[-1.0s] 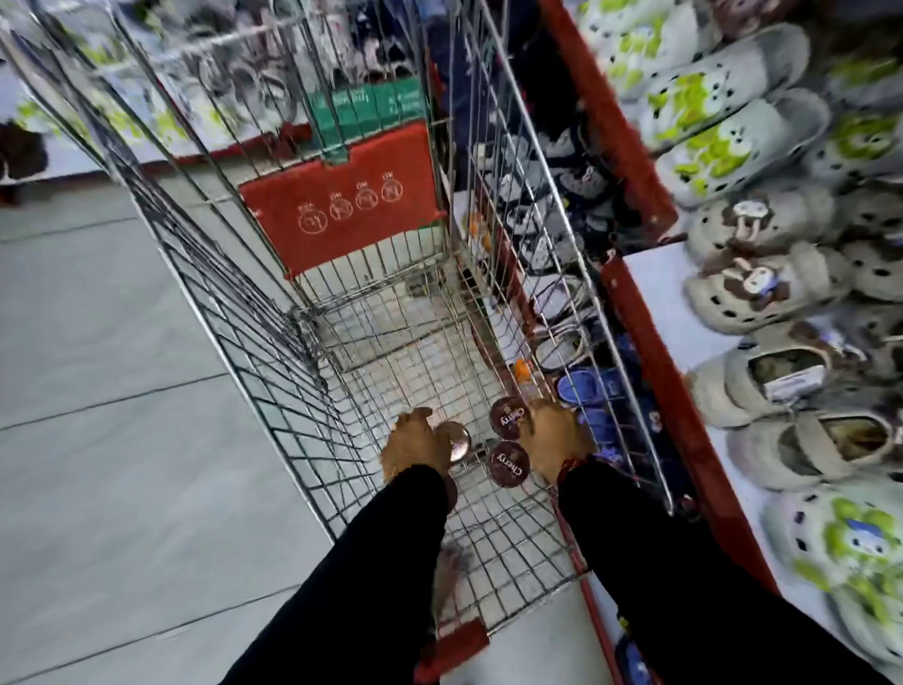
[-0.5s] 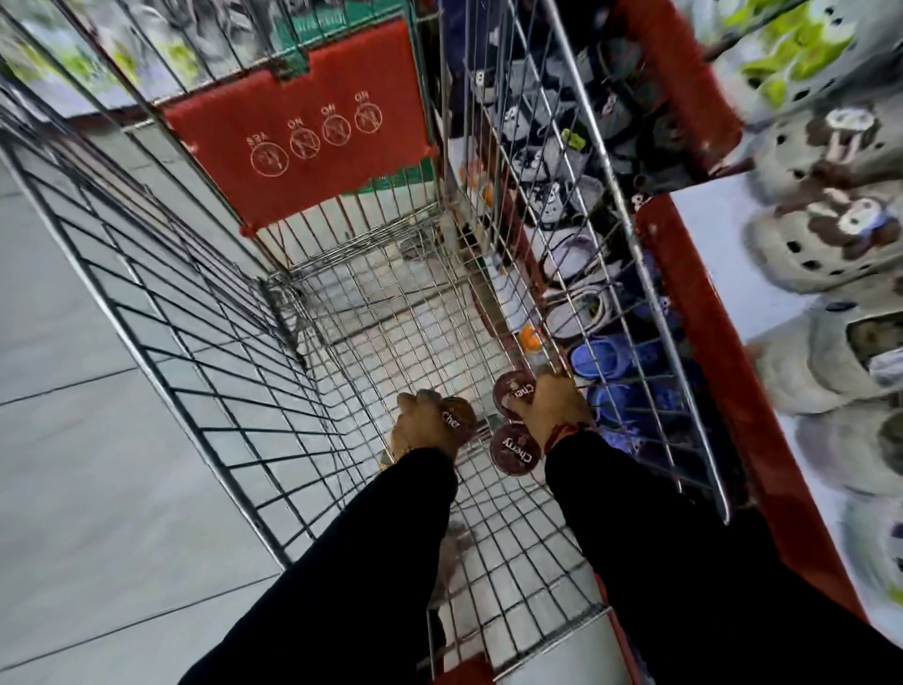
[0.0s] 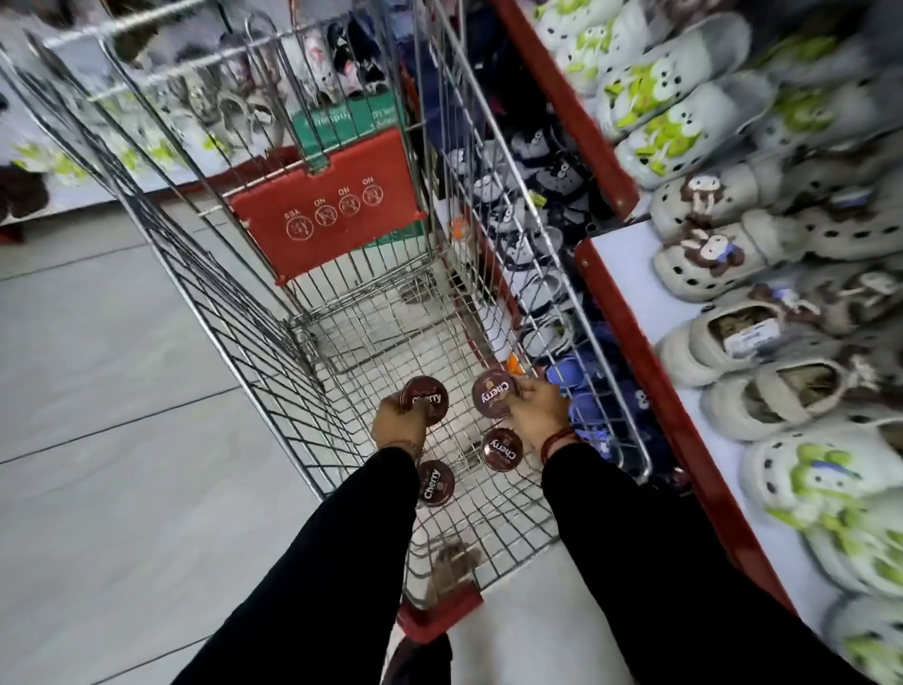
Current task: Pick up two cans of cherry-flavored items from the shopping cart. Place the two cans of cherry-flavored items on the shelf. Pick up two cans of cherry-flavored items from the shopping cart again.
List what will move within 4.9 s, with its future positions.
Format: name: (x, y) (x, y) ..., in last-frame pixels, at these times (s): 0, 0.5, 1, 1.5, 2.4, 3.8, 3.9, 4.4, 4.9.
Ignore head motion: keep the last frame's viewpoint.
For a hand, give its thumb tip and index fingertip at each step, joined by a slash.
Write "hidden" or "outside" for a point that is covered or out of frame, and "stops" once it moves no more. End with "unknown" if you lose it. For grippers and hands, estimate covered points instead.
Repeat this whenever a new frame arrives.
round maroon Cherry tin: (425, 400) (577, 418) hidden hidden hidden hidden hidden hidden hidden
round maroon Cherry tin: (494, 393) (724, 422) hidden hidden hidden hidden hidden hidden hidden
left hand: (430, 400)/(415, 402) (565, 429)/(550, 408) unknown
right hand: (504, 395)/(515, 386) (756, 452)/(757, 443) unknown

